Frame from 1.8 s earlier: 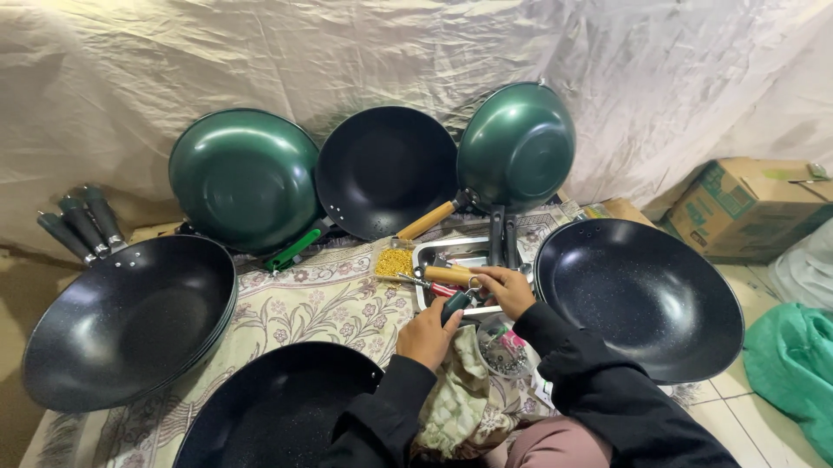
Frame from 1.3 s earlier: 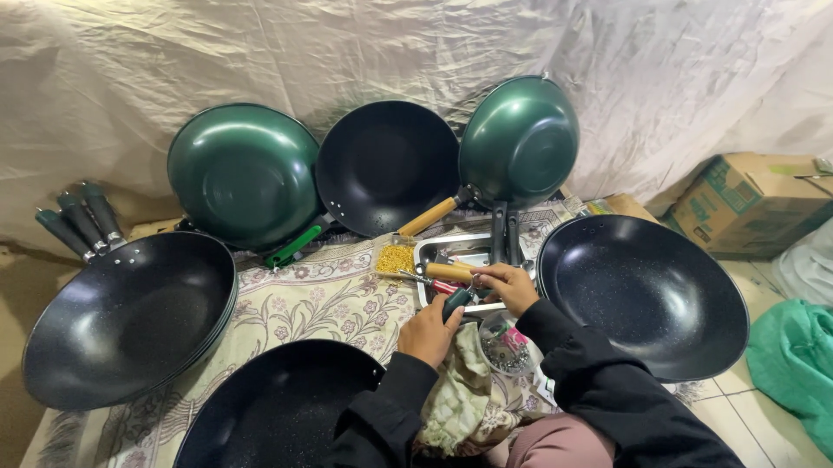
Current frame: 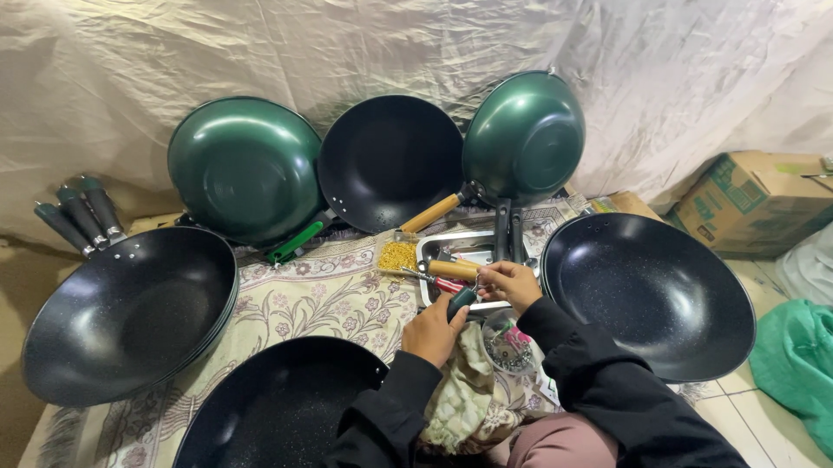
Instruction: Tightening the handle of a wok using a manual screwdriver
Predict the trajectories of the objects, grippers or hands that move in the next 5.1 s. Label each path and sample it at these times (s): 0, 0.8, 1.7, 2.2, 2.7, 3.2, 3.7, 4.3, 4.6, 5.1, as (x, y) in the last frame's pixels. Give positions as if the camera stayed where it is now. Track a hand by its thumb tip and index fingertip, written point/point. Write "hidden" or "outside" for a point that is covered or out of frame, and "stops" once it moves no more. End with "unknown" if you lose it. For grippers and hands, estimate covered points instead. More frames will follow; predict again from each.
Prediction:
right hand: (482, 271)/(481, 269) (478, 276)/(477, 272) (476, 277)/(474, 272) (492, 289)/(471, 265) (485, 285)/(476, 270) (482, 275)/(480, 269) (481, 274)/(481, 270) (478, 273)/(480, 289) (475, 278)/(477, 279) (476, 276)/(478, 278)

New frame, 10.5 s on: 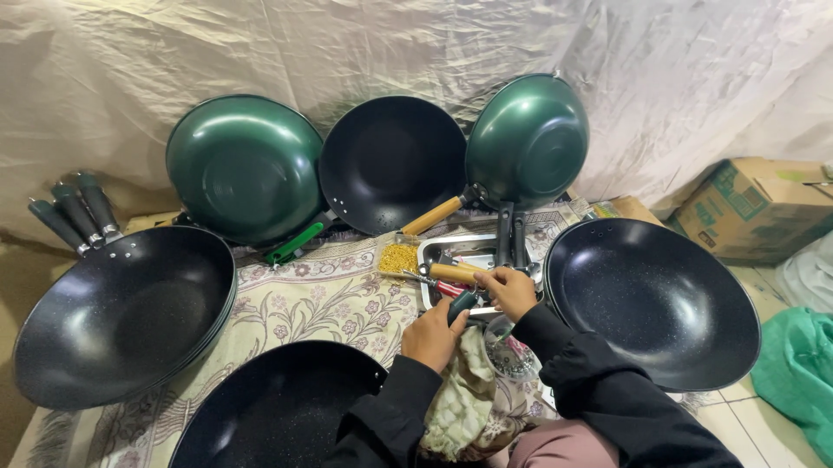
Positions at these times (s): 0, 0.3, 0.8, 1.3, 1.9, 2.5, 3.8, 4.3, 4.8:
right hand: (478, 276)/(484, 287) (474, 277)/(483, 285) (480, 282)/(482, 283) (481, 274)/(477, 270) (480, 284)/(478, 272) (476, 283)/(476, 272) (477, 283)/(473, 276) (475, 271)/(476, 278) (484, 270)/(487, 291)

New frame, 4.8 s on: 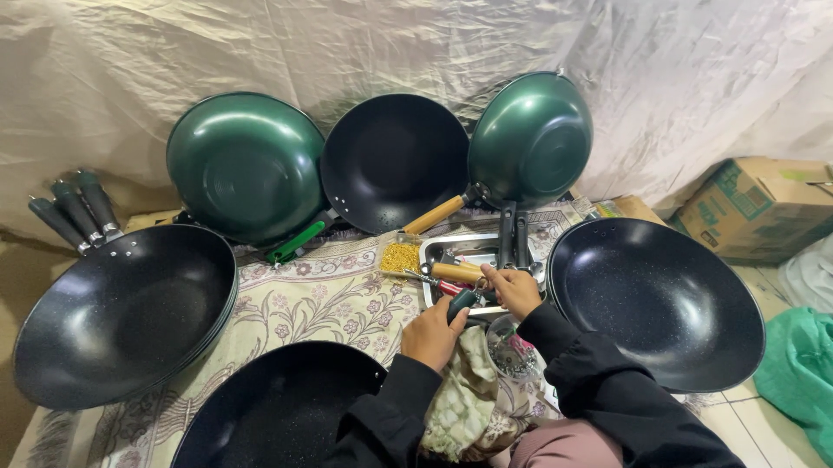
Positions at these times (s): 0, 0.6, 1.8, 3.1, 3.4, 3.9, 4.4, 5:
right hand: (485, 269)/(488, 290) (476, 276)/(486, 294) (492, 295)/(481, 279) (475, 280)/(474, 281) (474, 281)/(476, 282) (481, 286)/(473, 281) (484, 299)/(473, 285) (483, 311)/(478, 288)

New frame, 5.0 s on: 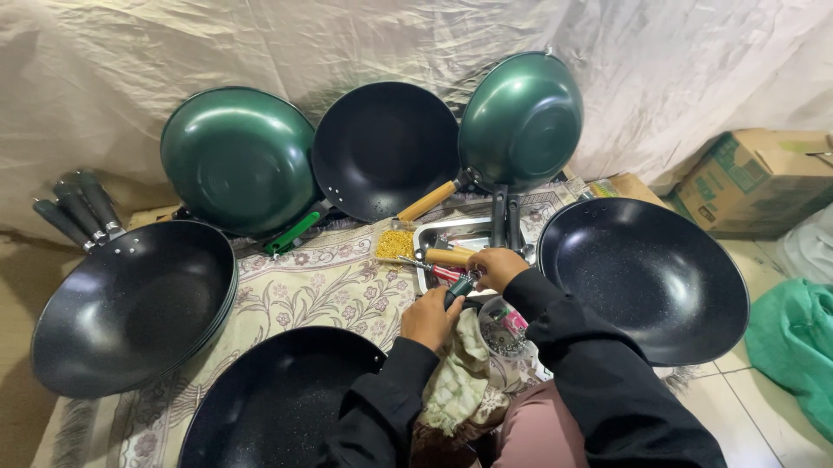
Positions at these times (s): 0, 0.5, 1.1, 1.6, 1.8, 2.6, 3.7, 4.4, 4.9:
right hand: (477, 293)/(471, 271) (479, 293)/(473, 270) (477, 288)/(468, 265) (472, 270)/(470, 264) (465, 268)/(467, 262) (471, 261)/(478, 272) (470, 273)/(474, 274) (478, 264)/(472, 268) (472, 269)/(468, 262)

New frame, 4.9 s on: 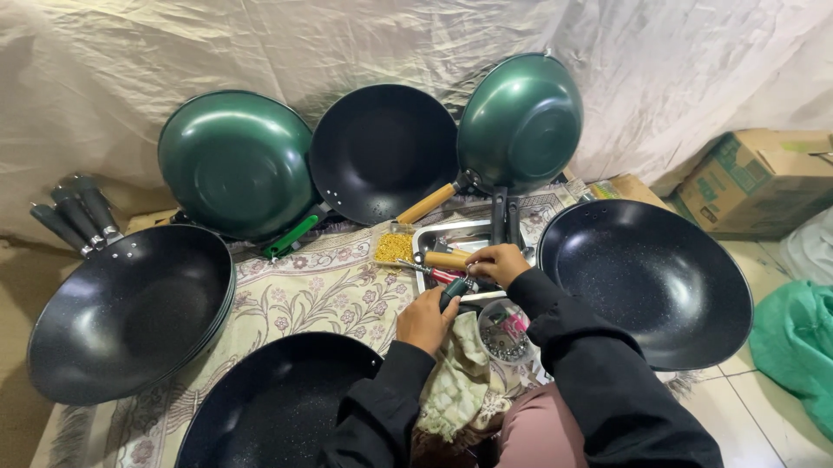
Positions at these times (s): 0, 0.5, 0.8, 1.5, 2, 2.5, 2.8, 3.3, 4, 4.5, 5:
right hand: (471, 272)/(467, 265) (482, 272)/(469, 263) (471, 268)/(469, 258) (469, 259)/(480, 277) (467, 262)/(478, 278) (464, 261)/(468, 273) (466, 263)/(476, 279) (458, 265)/(473, 279) (480, 269)/(470, 262) (465, 278)/(463, 274) (468, 266)/(471, 268)

